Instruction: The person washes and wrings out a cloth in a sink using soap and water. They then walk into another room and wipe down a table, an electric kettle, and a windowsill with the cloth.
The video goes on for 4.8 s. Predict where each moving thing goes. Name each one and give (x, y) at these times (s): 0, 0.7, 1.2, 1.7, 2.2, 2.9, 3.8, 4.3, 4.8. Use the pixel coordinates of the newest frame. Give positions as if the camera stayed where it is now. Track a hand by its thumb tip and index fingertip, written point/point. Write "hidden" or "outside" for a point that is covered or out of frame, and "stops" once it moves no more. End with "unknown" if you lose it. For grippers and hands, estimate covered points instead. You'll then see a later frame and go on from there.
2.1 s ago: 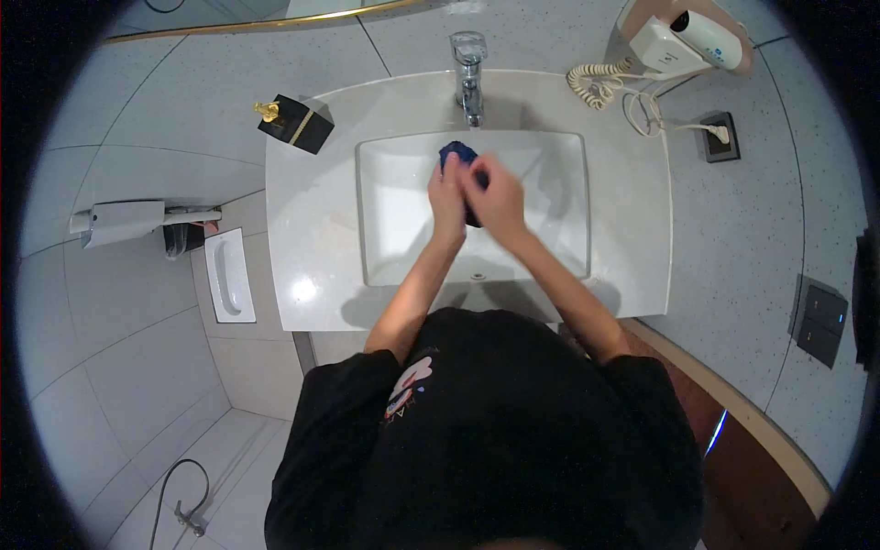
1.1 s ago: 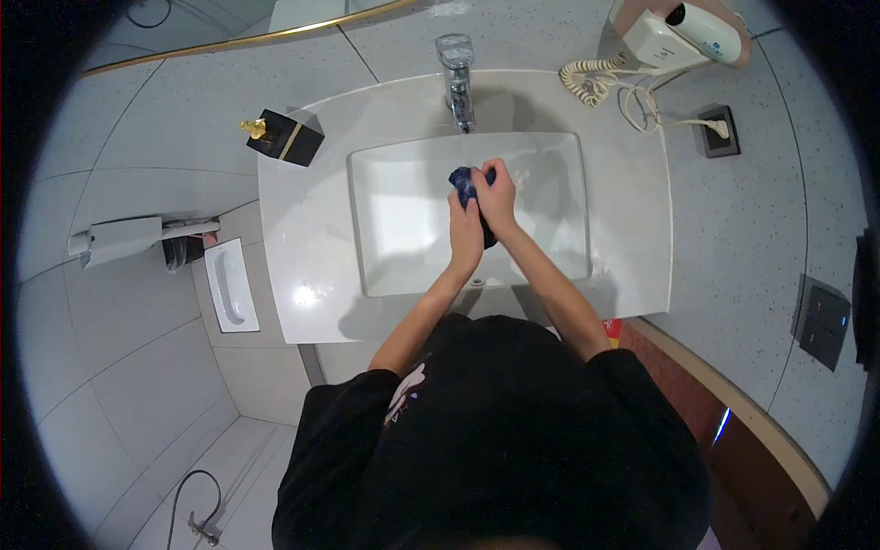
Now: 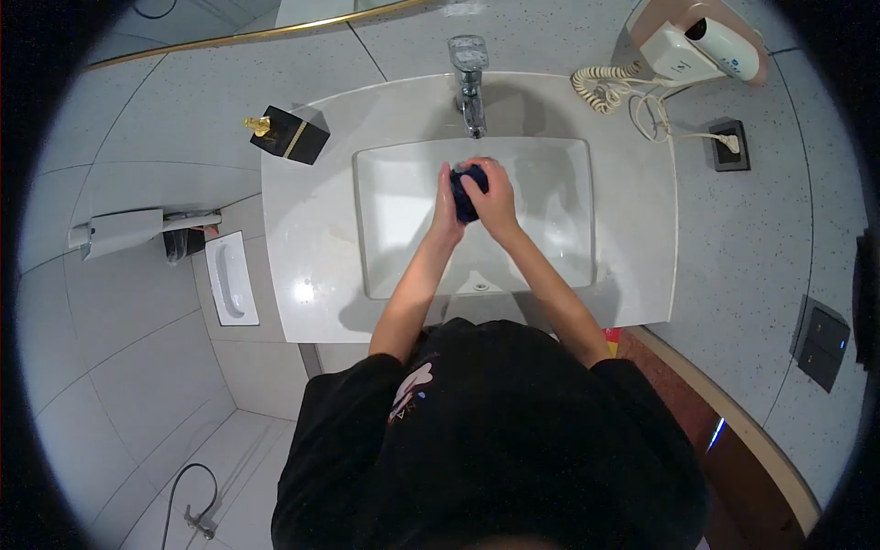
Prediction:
dark blue cloth: (467, 192) (481, 173) (472, 181) (473, 171) (480, 180) (486, 171) (478, 175) (488, 172) (475, 191)
left hand: (442, 165)/(473, 171) (472, 161)/(474, 174) (437, 152)/(444, 163) (437, 158)/(471, 165) (455, 157)/(487, 159) (483, 153)/(480, 160) (432, 159)/(423, 147) (452, 175)/(450, 177) (454, 185)/(474, 178)
right hand: (466, 173)/(473, 158) (490, 145)/(483, 158) (496, 160)/(493, 158) (469, 187)/(483, 162) (463, 170)/(469, 157) (485, 155)/(497, 138) (542, 160)/(539, 141) (495, 161)/(489, 160) (479, 166)/(485, 148)

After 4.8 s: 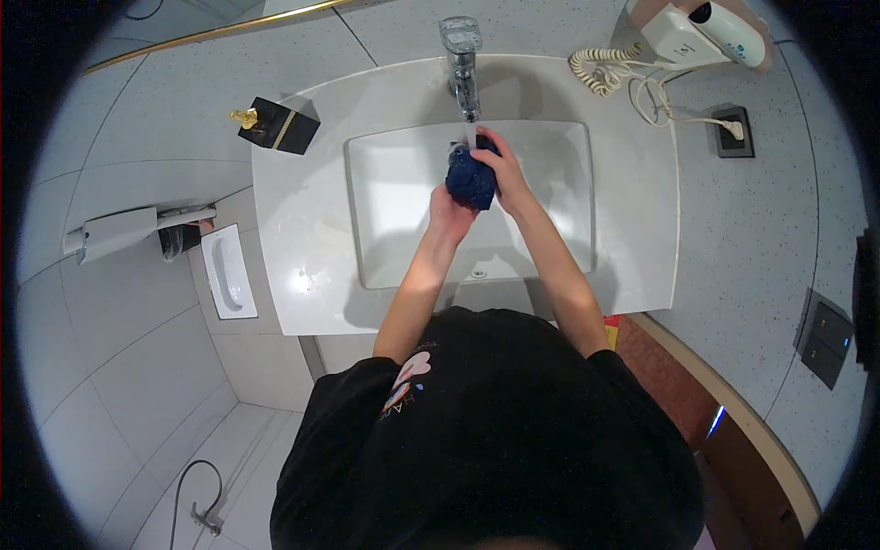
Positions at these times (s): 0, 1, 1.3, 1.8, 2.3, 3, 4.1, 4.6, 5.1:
dark blue cloth: (470, 176) (493, 171) (478, 164) (479, 164) (471, 168) (474, 152) (478, 167) (468, 155) (468, 163)
left hand: (449, 171)/(470, 163) (485, 151)/(479, 162) (469, 148)/(469, 152) (473, 176)/(461, 143) (451, 145)/(442, 139) (438, 151)/(440, 151) (460, 150)/(464, 162) (455, 139)/(446, 136) (467, 163)/(466, 153)
right hand: (474, 151)/(480, 132) (497, 139)/(495, 152) (492, 130)/(479, 132) (469, 147)/(469, 148) (507, 165)/(499, 153) (478, 160)/(475, 149) (487, 137)/(481, 152) (494, 129)/(491, 133) (465, 119)/(465, 120)

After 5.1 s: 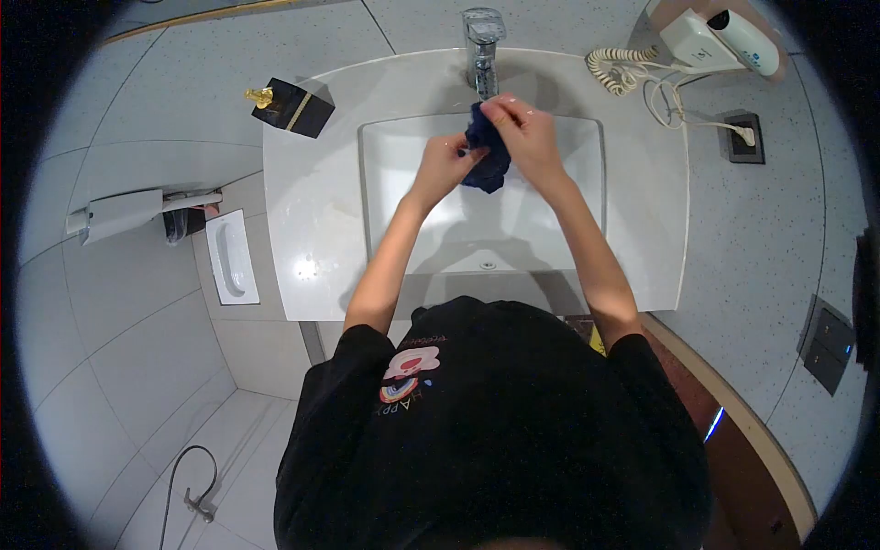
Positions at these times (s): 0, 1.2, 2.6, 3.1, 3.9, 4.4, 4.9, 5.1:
dark blue cloth: (487, 151) (478, 146) (497, 175) (484, 148) (530, 168) (527, 166) (521, 167) (530, 161)
left hand: (485, 152)/(483, 142) (438, 151)/(452, 155) (506, 156)/(485, 169) (469, 125)/(475, 126) (504, 148)/(538, 153) (499, 147)/(527, 156) (522, 146)/(518, 164) (512, 133)/(533, 141)
right hand: (487, 107)/(486, 109) (487, 144)/(486, 140) (497, 144)/(489, 154) (506, 39)/(500, 0) (520, 163)/(543, 136) (508, 154)/(522, 157) (534, 130)/(530, 137) (540, 131)/(535, 135)

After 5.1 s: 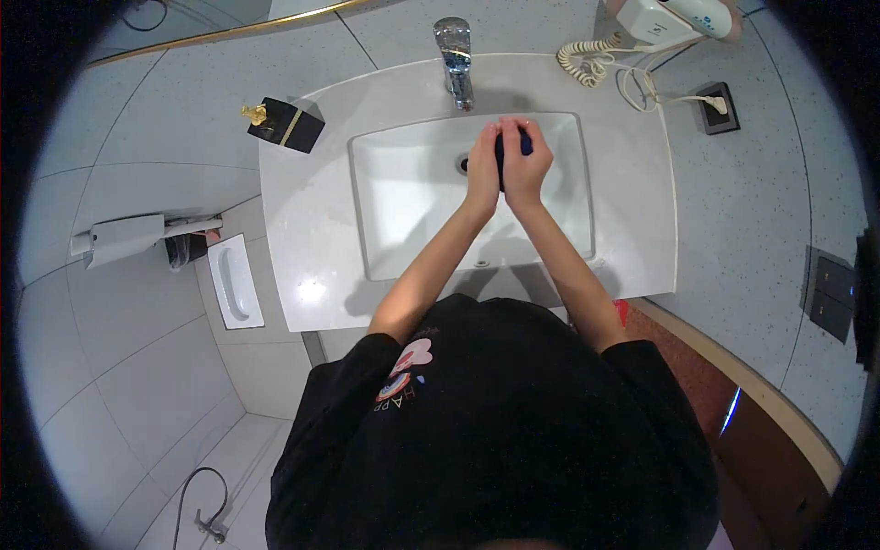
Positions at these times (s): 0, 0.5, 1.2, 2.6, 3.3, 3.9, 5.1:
dark blue cloth: (506, 153) (523, 157) (495, 190) (639, 444) (665, 458) (723, 444) (741, 327)
left hand: (485, 128)/(508, 134) (530, 154)/(511, 156) (496, 179)/(488, 170) (725, 394)/(730, 382) (740, 427)/(744, 425) (711, 372)/(708, 364) (758, 424)/(765, 414)
right hand: (510, 122)/(507, 127) (528, 136)/(525, 145) (488, 154)/(495, 163) (641, 439)/(646, 439) (661, 465)/(667, 459) (734, 432)/(733, 432) (755, 310)/(750, 301)

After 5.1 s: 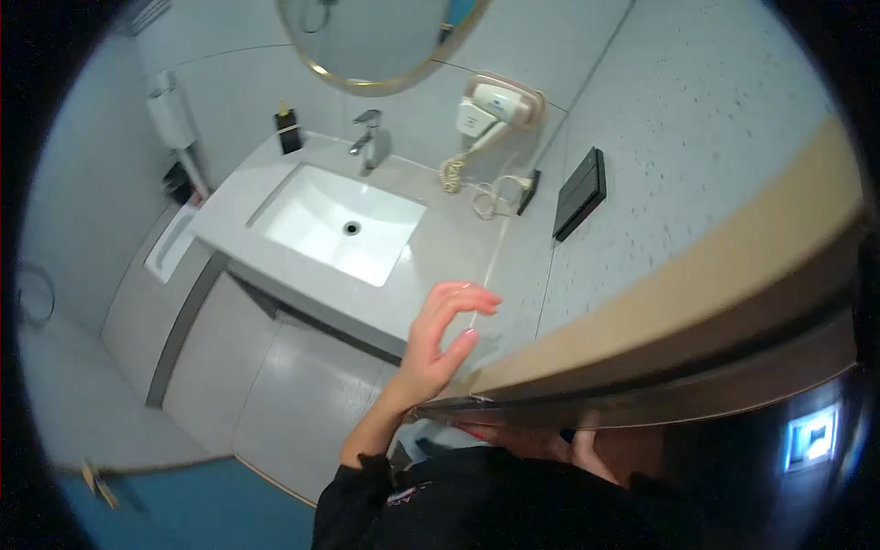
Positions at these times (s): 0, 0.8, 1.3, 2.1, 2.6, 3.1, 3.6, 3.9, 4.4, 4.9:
dark blue cloth: (568, 436) (574, 493) (576, 531) outside hidden hidden hidden hidden hidden hidden
left hand: (475, 336)/(487, 312) (570, 191)/(584, 147) (620, 462)/(628, 432) outside unknown
right hand: (588, 409)/(583, 404) (600, 418)/(598, 414) (586, 531)/(582, 524) outside unknown

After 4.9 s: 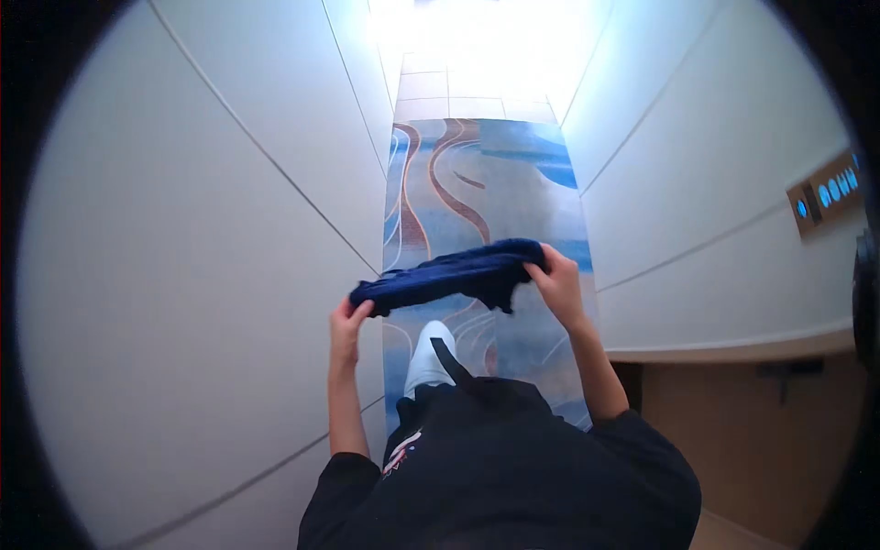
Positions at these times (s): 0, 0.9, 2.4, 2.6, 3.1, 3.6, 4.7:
dark blue cloth: (451, 276) (481, 31) outside outside outside outside outside
left hand: (370, 302)/(370, 290) (452, 24)/(459, 20) outside outside outside outside outside
right hand: (529, 263)/(529, 244) (516, 39)/(517, 31) outside outside outside outside outside

